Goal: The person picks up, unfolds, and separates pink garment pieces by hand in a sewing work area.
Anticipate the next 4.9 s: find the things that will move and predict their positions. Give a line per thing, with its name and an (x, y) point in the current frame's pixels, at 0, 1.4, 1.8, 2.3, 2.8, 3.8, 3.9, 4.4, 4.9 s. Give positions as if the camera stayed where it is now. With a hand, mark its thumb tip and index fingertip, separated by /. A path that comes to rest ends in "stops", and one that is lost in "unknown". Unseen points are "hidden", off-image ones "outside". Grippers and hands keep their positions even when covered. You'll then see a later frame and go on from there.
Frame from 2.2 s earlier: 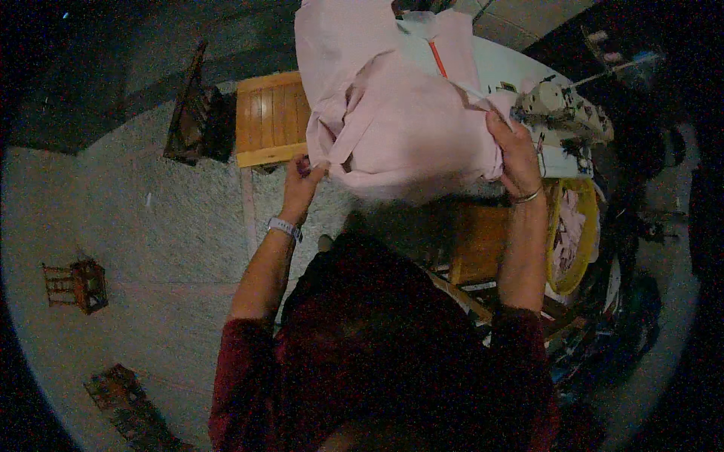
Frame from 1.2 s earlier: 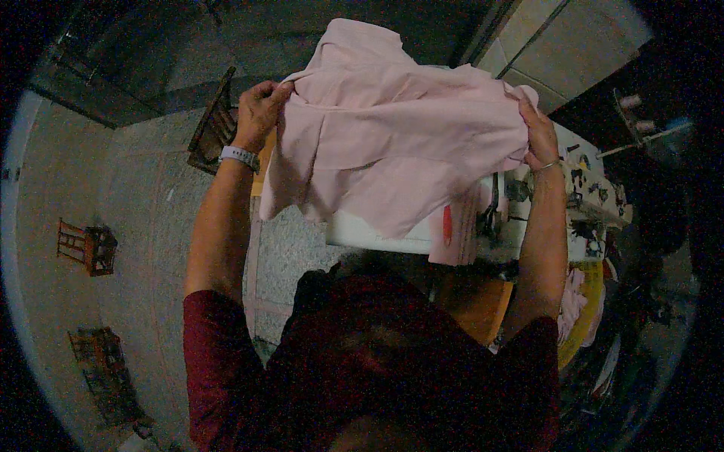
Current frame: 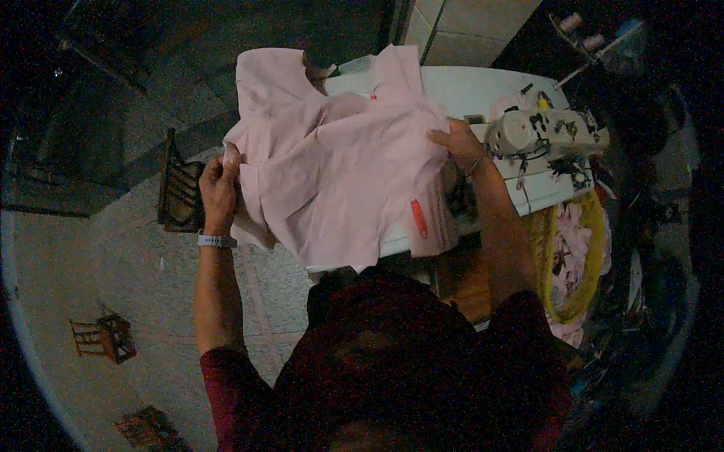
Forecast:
pink garment: (328, 158) (336, 157) (342, 146) (348, 147) (331, 151) (309, 155) (306, 158) (291, 158) (274, 163)
left hand: (233, 154)/(236, 163) (290, 198)/(278, 177) (337, 185)/(345, 155) (333, 174)/(348, 153) (315, 161)/(326, 151) (309, 166)/(314, 168) (305, 164)/(311, 169) (279, 164)/(286, 169) (283, 214)/(280, 197)
right hand: (430, 130)/(426, 120) (453, 126)/(444, 120) (457, 135)/(448, 128) (456, 130)/(447, 125) (449, 115)/(440, 102) (368, 167)/(377, 130) (365, 170)/(374, 131) (356, 158)/(360, 124) (326, 167)/(333, 112)

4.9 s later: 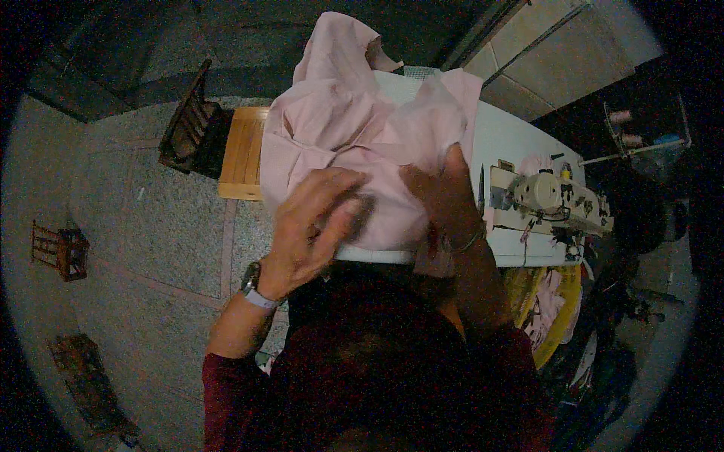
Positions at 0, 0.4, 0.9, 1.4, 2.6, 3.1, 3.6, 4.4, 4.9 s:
pink garment: (351, 138) (334, 145) (330, 143) (336, 140) (325, 175) (321, 172) (323, 165) (319, 156) (313, 166)
left hand: (346, 191)/(345, 173) (298, 213)/(310, 203) (298, 213)/(312, 201) (290, 217)/(304, 203) (303, 220)/(286, 187) (308, 228)/(266, 196) (277, 216)/(280, 199) (303, 222)/(303, 201) (297, 239)/(297, 209)
right hand: (409, 162)/(422, 115) (284, 258)/(261, 216) (283, 276)/(257, 241) (277, 265)/(264, 226) (374, 196)/(368, 173) (381, 169)/(377, 165) (381, 163)/(376, 161) (337, 152)/(337, 140) (305, 111)/(290, 97)

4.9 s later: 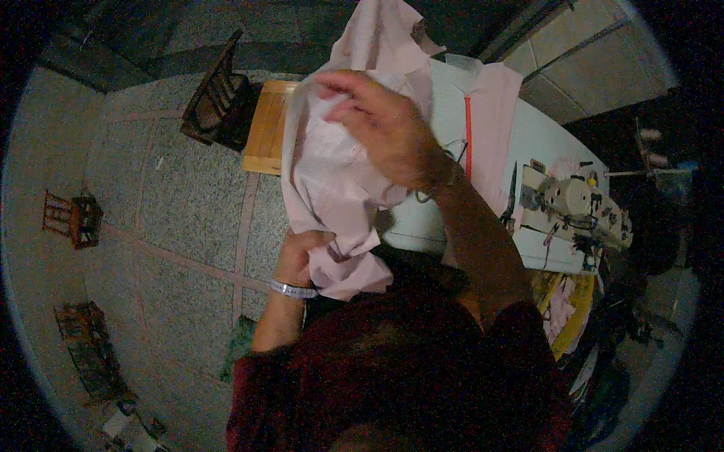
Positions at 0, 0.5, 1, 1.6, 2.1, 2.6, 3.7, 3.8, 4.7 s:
pink garment: (345, 158) (356, 157) (364, 158) (353, 155) (352, 156) (352, 155) (354, 147) (353, 146) (379, 141)
left hand: (327, 238)/(326, 204) (315, 236)/(320, 202) (301, 210)/(302, 179) (304, 214)/(299, 184) (285, 207)/(293, 188) (284, 207)/(292, 184) (294, 201)/(285, 171) (301, 201)/(289, 168) (424, 259)/(449, 226)
right hand: (347, 107)/(328, 88) (411, 173)/(392, 169) (467, 100)/(461, 95) (387, 198)/(380, 179) (394, 188)/(389, 180) (396, 191)/(398, 185) (410, 190)/(413, 183) (414, 193)/(413, 190) (424, 202)/(431, 175)

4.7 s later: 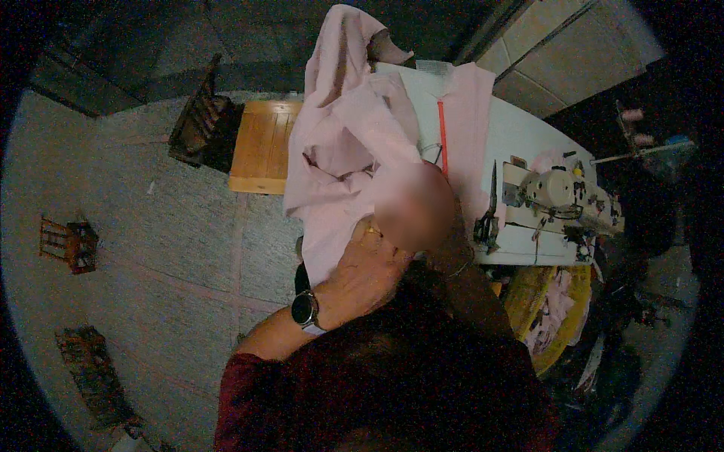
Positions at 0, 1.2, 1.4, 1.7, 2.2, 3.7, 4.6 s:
pink garment: (345, 153) (368, 145) (367, 144) (366, 146) (364, 148) (347, 142) (353, 150)
left hand: (394, 264)/(416, 231) (410, 266)/(423, 231) (409, 265)/(421, 229) (411, 268)/(420, 229) (363, 222)/(369, 218) (384, 209)/(383, 209) (354, 205)/(361, 206)
right hand: (397, 207)/(402, 181) (441, 169)/(420, 165) (439, 169)/(418, 165) (441, 170)/(420, 164) (439, 175)/(420, 168) (382, 220)/(383, 200) (342, 257)/(330, 234)

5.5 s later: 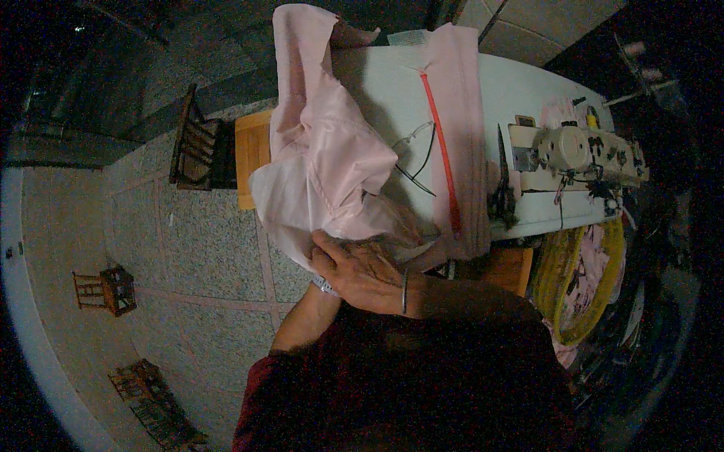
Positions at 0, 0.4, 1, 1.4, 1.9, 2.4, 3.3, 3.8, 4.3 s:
pink garment: (328, 156) (328, 156) (326, 166) (327, 170) (327, 171) (359, 166) (367, 163) stops
left hand: (334, 217)/(347, 214) (331, 217)/(346, 213) (328, 218)/(345, 212) (328, 215)/(346, 209) (329, 208)/(349, 201) (339, 198)/(361, 195) (281, 194)/(267, 185) (265, 171)/(267, 170) (273, 174)/(276, 176)
right hand: (337, 270)/(324, 251) (338, 272)/(323, 250) (336, 293)/(314, 270) (333, 292)/(312, 268) (333, 293)/(312, 269) (439, 170)/(427, 154) (448, 161)/(458, 132) (477, 142)/(473, 143) (471, 146)/(477, 135)

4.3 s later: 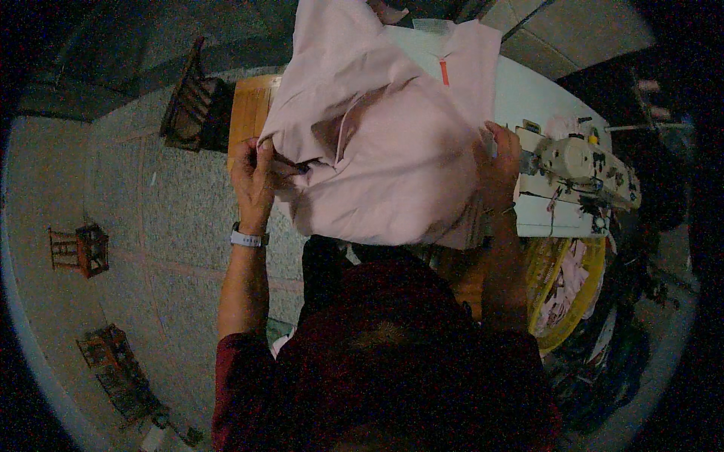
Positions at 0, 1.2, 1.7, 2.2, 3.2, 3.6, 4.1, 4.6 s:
pink garment: (371, 138) (367, 132) (366, 133) (378, 144) (374, 123) (373, 100) (370, 101) (380, 101)
left hand: (265, 143)/(268, 146) (274, 140)/(275, 142) (275, 140)/(277, 141) (278, 173)/(273, 163) (190, 106)/(204, 111) (232, 48)/(237, 50) (354, 170)/(356, 146) (375, 162)/(359, 136)
right hand: (475, 139)/(483, 128) (357, 152)/(356, 148) (415, 150)/(415, 153) (470, 242)/(476, 242) (532, 99)/(521, 91) (492, 68)/(491, 68) (486, 79)/(486, 81) (498, 77)/(494, 79)

